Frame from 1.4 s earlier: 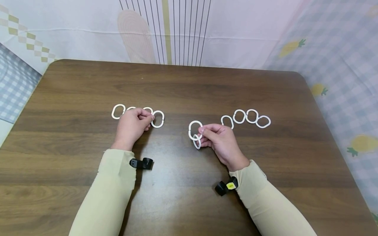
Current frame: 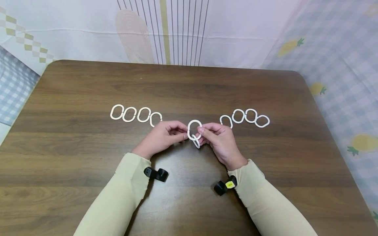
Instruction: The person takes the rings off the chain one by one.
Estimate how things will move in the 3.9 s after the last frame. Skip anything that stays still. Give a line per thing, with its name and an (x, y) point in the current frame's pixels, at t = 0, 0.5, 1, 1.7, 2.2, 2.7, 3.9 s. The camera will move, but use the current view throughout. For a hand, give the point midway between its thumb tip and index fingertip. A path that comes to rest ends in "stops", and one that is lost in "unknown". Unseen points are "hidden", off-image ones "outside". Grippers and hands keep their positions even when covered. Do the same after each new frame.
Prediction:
white plastic oval ring: (196, 142) (195, 142) (194, 142) (190, 140) (188, 134) (186, 131) (185, 130)
left hand: (190, 134) (193, 138) (193, 139) (191, 135) (188, 130) (185, 127) (185, 127)

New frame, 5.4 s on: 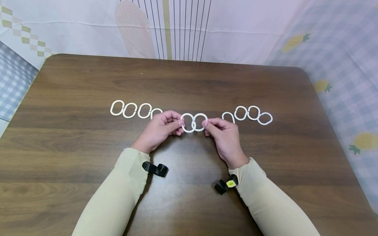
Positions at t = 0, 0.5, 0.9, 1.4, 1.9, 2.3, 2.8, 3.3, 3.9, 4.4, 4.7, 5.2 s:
white plastic oval ring: (200, 122) (201, 122) (201, 122) (199, 123) (199, 123) (203, 120) (208, 119) (213, 119) (217, 117) (213, 118) stops
right hand: (204, 123) (204, 123) (204, 123) (203, 123) (204, 122) (207, 120) (212, 118) (217, 118) (222, 116) (224, 114) (224, 112) (212, 117)

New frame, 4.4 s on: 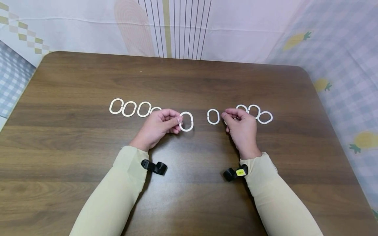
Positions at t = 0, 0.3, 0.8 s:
right hand: (224, 112) (224, 111) (213, 116)

